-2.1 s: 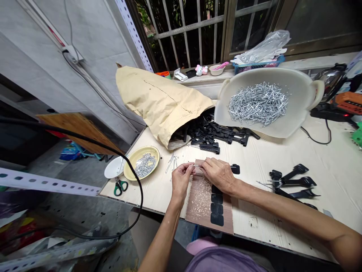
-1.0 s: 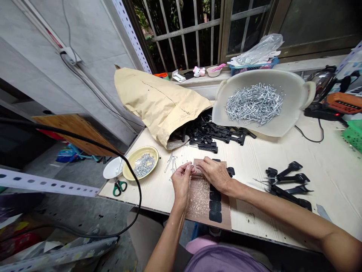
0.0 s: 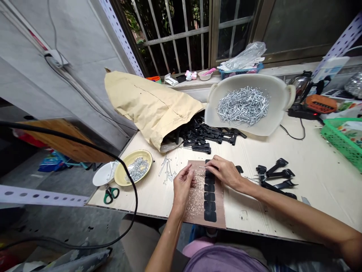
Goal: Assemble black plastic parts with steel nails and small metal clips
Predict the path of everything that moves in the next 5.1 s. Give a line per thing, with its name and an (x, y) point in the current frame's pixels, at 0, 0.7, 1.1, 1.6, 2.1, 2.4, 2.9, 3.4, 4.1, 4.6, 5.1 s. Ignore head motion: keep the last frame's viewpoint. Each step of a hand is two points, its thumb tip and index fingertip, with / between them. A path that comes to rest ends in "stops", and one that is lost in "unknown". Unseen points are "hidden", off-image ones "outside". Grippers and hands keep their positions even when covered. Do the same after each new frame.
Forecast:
black plastic part with nail: (238, 169) (243, 164) (244, 182) (245, 180) (247, 161) stops
black plastic part with nail: hidden hidden hidden hidden (198, 148) (200, 147) (201, 147) (208, 166) (216, 168) (219, 167) (219, 170)
left hand: (193, 171)/(191, 164) (195, 173)/(186, 165) (194, 173)/(185, 165) (193, 173)/(184, 165) (191, 173)/(186, 167) (169, 176)/(171, 172) (173, 173)/(175, 174) (174, 166)/(174, 167) (179, 168)/(180, 166) (184, 169)/(185, 168) (185, 170)/(186, 169)
right hand: (208, 168)/(208, 169) (219, 177)/(218, 183) (219, 182)/(220, 187) (217, 186)/(219, 189) (215, 162)/(219, 164) (189, 150)/(191, 150) (189, 150)/(189, 151) (185, 169)/(180, 166) (188, 169)/(188, 168) (192, 169)/(193, 169) (192, 170)/(193, 172)

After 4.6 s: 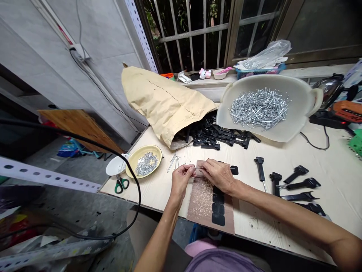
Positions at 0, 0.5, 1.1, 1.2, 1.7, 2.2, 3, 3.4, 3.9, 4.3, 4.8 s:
black plastic part with nail: (232, 170) (233, 173) (264, 173) (262, 172) (259, 193) (259, 188) (265, 180) (267, 177) stops
black plastic part with nail: hidden hidden hidden hidden hidden hidden (212, 147) (213, 148) (223, 169) (228, 172) (232, 173)
left hand: (195, 168)/(195, 167) (196, 169)/(196, 168) (210, 173)/(204, 164) (208, 173)/(203, 164) (207, 172)/(201, 164) (207, 172)/(201, 164) (179, 172)/(180, 170) (184, 174)/(187, 173) (186, 165)/(186, 165) (189, 165)/(189, 164) (193, 165)/(193, 164)
right hand: (202, 168)/(203, 169) (203, 170)/(203, 172) (232, 167)/(231, 167) (232, 173)/(230, 175) (231, 187)/(230, 193) (227, 197)/(229, 198) (197, 147)/(200, 148) (199, 148)/(199, 149) (197, 169)/(191, 166) (199, 168)/(194, 165) (202, 168)/(198, 165)

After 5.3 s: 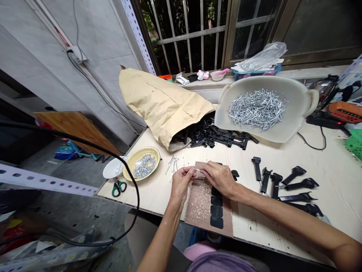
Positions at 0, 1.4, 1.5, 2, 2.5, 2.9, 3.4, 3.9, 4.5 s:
black plastic part with nail: (233, 175) (237, 171) (238, 171) (238, 177) (240, 184) (258, 179) (258, 184) (257, 181) (273, 182)
left hand: (195, 169)/(195, 168) (200, 172)/(198, 173) (200, 171)/(198, 173) (200, 170)/(199, 172) (204, 172)/(202, 172) (207, 175)/(201, 167) (205, 177)/(199, 169) (204, 177)/(198, 169) (196, 181)/(193, 174)
right hand: (203, 171)/(204, 173) (206, 174)/(205, 174) (207, 173)/(206, 174) (206, 173)/(207, 174) (209, 174)/(209, 176) (230, 171)/(229, 172) (229, 184)/(228, 189) (227, 174)/(226, 175) (242, 192)/(244, 196)

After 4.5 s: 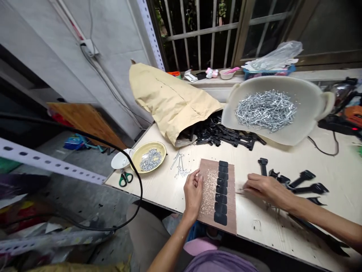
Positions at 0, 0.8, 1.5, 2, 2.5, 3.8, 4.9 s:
black plastic part with nail: (280, 182) hidden hidden (287, 185) stops
black plastic part with nail: hidden (203, 140) (225, 151) (231, 166) (229, 169) (236, 177) (264, 191)
left hand: (201, 177)/(198, 170) (176, 166)/(176, 165) (189, 171)/(191, 173) (190, 168)/(190, 169) (192, 165)/(191, 165) (199, 169)/(198, 167) (211, 173)/(207, 168)
right hand: (247, 191)/(249, 194) (199, 143)/(200, 144) (209, 148)/(203, 146) (206, 166)/(199, 163) (203, 168)/(196, 165) (205, 170)/(206, 173) (233, 185)/(233, 190)

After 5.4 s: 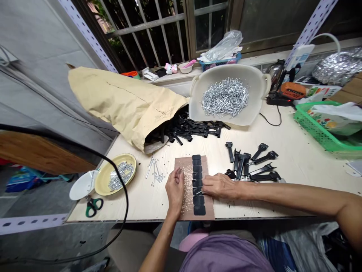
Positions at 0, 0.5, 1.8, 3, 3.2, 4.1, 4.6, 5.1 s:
black plastic part with nail: (230, 152) (230, 152) (230, 152) (230, 152) (230, 152) (213, 159) (345, 174) hidden
black plastic part with nail: (229, 175) (260, 170) hidden hidden hidden hidden hidden hidden
bunch of assembled black parts: hidden (247, 161) (230, 145) (287, 159) outside hidden hidden hidden
bunch of assembled black parts: (264, 165) (264, 165) (260, 146) (283, 164) hidden hidden hidden hidden
left hand: (182, 175)/(179, 169) (204, 170)/(202, 165) (230, 154)/(222, 139) (286, 164)/(277, 159) outside (268, 226)/(264, 205) (254, 204)/(247, 187) (273, 211)/(260, 190)
right hand: (203, 186)/(207, 189) (241, 165)/(239, 168) (251, 148)/(251, 151) (281, 144)/(276, 144) unknown

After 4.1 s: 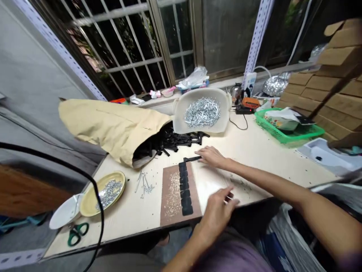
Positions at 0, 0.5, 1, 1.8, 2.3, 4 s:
black plastic part with nail: (193, 159) (276, 149) hidden hidden hidden hidden
white plastic basin of nails: (202, 111) (202, 111) (202, 111) (202, 111) (202, 111) (192, 107)
left hand: (236, 199)/(234, 185) (223, 184)/(220, 174) (236, 185)/(229, 174) (220, 180)/(221, 174) (182, 176)/(184, 172) (168, 125)/(169, 123)
right hand: (201, 158)/(199, 154) (281, 159)/(279, 155) (307, 219)/(313, 203) (257, 169)/(250, 162) (186, 134)/(191, 129) unknown

